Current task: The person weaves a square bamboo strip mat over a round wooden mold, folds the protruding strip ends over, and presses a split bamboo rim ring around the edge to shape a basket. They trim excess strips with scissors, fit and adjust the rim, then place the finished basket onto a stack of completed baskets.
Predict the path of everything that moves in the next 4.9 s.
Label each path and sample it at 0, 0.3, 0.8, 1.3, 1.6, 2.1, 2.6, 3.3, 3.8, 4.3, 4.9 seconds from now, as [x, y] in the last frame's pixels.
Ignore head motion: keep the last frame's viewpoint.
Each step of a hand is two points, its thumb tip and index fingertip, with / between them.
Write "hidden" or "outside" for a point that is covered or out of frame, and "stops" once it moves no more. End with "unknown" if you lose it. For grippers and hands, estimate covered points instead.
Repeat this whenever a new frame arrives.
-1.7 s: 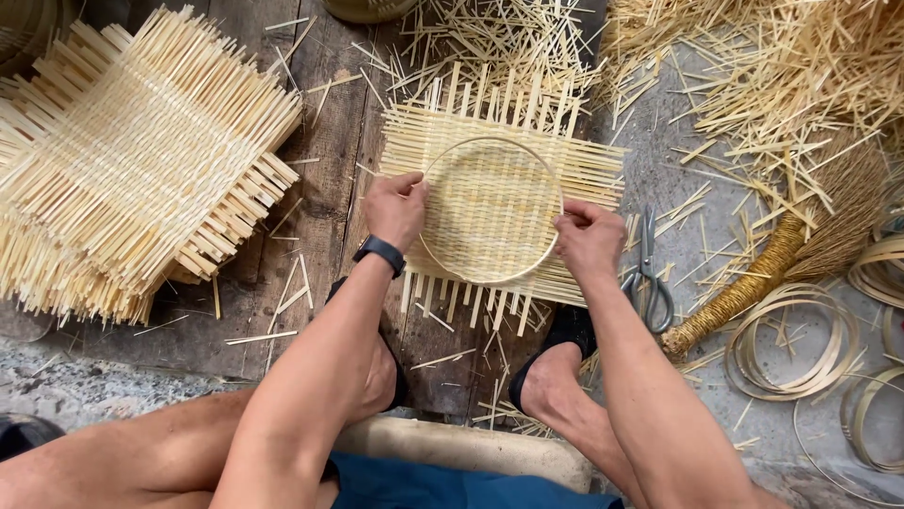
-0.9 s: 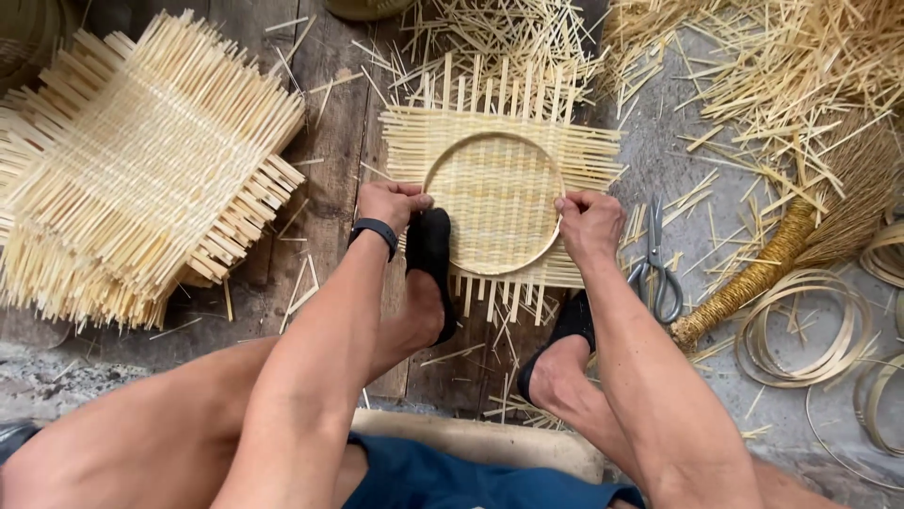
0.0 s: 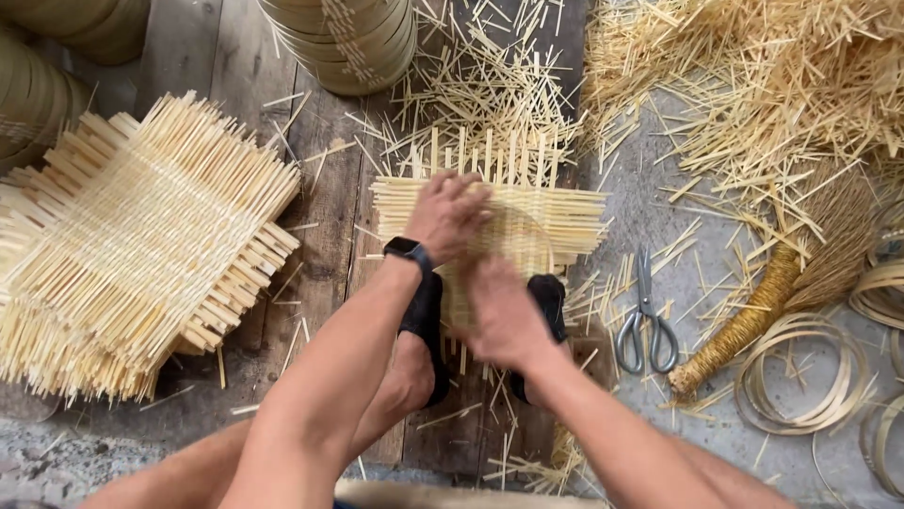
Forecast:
split bamboo rim ring: [487, 269] [488, 266] [485, 269] [482, 271] [487, 267] [499, 229] [489, 263] [504, 266] [493, 260] [510, 263] [521, 281]
woven bamboo strip mat: [490, 254] [492, 253] [489, 260] [483, 268] [489, 263] [503, 230] [500, 261] [513, 269] [501, 263] [518, 264] [529, 281]
round wooden mold: hidden hidden hidden hidden hidden hidden [489, 262] [504, 266] [493, 259] [510, 262] [521, 278]
gray metal scissors: [646, 317] [646, 317] [646, 317] [646, 317] [646, 317] [646, 317] [625, 314] [679, 285] [620, 283] [578, 285] [580, 283]
left hand: [478, 214]/[477, 194] [487, 206]/[491, 201] [488, 209]/[490, 208] [487, 196]/[482, 205] [469, 190]/[458, 215] [505, 206]/[468, 175] [474, 308]/[469, 275] [510, 310]/[528, 253] [502, 307]/[514, 238] [531, 294]/[518, 231] [523, 307]/[540, 242]
right hand: [458, 323]/[472, 261] [441, 326]/[451, 273] [482, 259]/[486, 239] [516, 205]/[513, 222] [527, 203]/[518, 206] [712, 274]/[716, 261] [617, 339]/[642, 324] [638, 307]/[631, 308] [593, 300]/[593, 313] [585, 306]/[600, 307] [581, 283]/[611, 277]

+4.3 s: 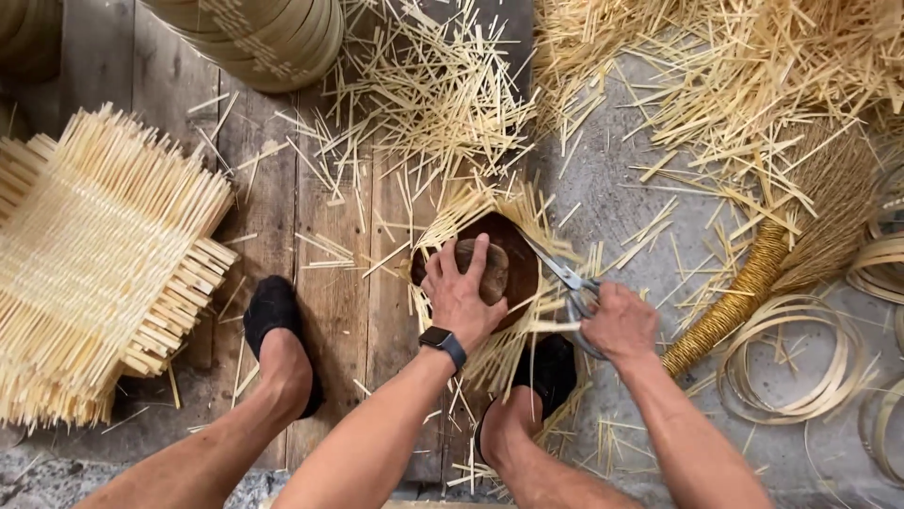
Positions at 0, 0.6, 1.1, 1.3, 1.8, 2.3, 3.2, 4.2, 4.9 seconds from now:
split bamboo rim ring: [476, 271] [490, 290] [477, 288] [472, 286] [479, 297] [475, 288] [464, 287] [463, 295] [477, 312]
woven bamboo strip mat: [480, 276] [493, 293] [477, 288] [468, 286] [477, 290] [476, 282] [464, 284] [463, 294] hidden
round wooden mold: [476, 270] [490, 288] [477, 288] [472, 286] [479, 297] [475, 288] [464, 287] [463, 295] [476, 314]
gray metal scissors: [573, 283] [574, 282] [579, 284] [577, 286] [556, 267] [555, 267] [557, 264] [534, 259] [631, 254]
left hand: [504, 304]/[482, 236] [496, 318]/[509, 246] [472, 329]/[520, 279] [511, 315]/[464, 245] [487, 330]/[500, 262] [495, 326]/[474, 252] [484, 339]/[484, 254] [471, 333]/[490, 272] [472, 281]/[437, 258]
right hand: [582, 306]/[601, 306] [575, 281]/[610, 273] [586, 284]/[603, 282] [590, 291]/[610, 282] [571, 285]/[599, 284] [570, 290]/[593, 268] [573, 279]/[593, 272] [551, 278]/[582, 250] [601, 307]/[637, 277]

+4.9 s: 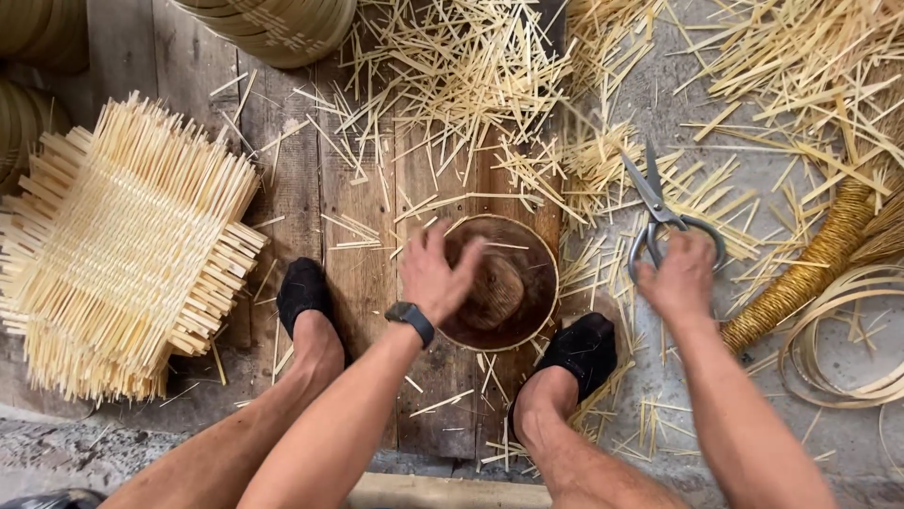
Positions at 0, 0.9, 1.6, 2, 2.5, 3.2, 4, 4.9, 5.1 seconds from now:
split bamboo rim ring: [492, 283] [492, 283] [506, 262] [498, 256] [502, 275] [472, 238] outside outside outside
woven bamboo strip mat: hidden hidden hidden hidden [493, 266] [473, 237] outside outside outside
round wooden mold: [492, 284] [492, 284] [506, 260] [503, 257] [532, 288] [608, 297] [657, 291] [523, 283] [523, 277]
left hand: [489, 254]/[452, 230] [456, 215]/[451, 218] [454, 287]/[459, 287] [449, 293]/[450, 275] [461, 240]/[470, 235] [411, 296]/[441, 277] outside outside outside
right hand: [629, 275]/[670, 241] [558, 278]/[572, 269] [555, 296]/[552, 299] [564, 289]/[570, 276] [538, 324]/[566, 272] [633, 327]/[623, 280] [671, 309]/[682, 274] [486, 305]/[505, 232] [456, 129]/[470, 72]

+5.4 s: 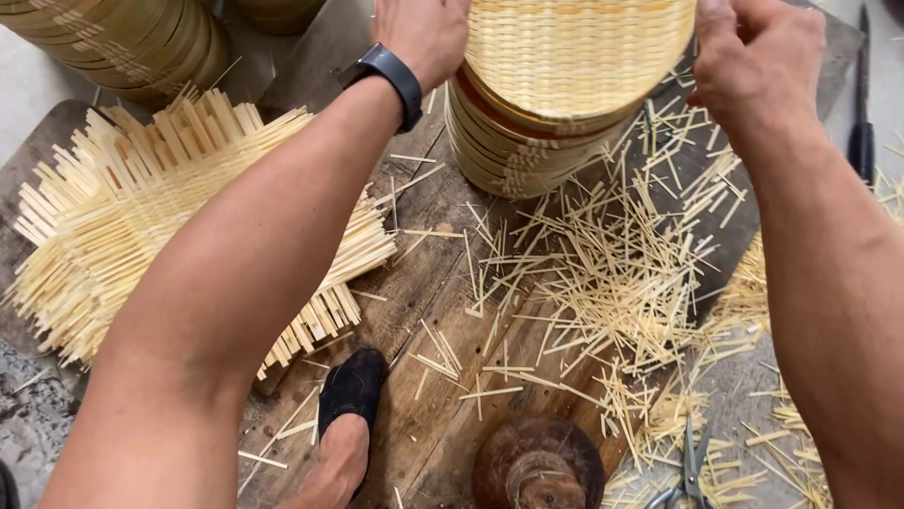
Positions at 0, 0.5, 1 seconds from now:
left hand: [455, 1]/[443, 22] [457, 46]/[453, 50] [464, 15]/[459, 44]
right hand: [699, 16]/[684, 51] [673, 43]/[650, 55] [685, 39]/[667, 54]

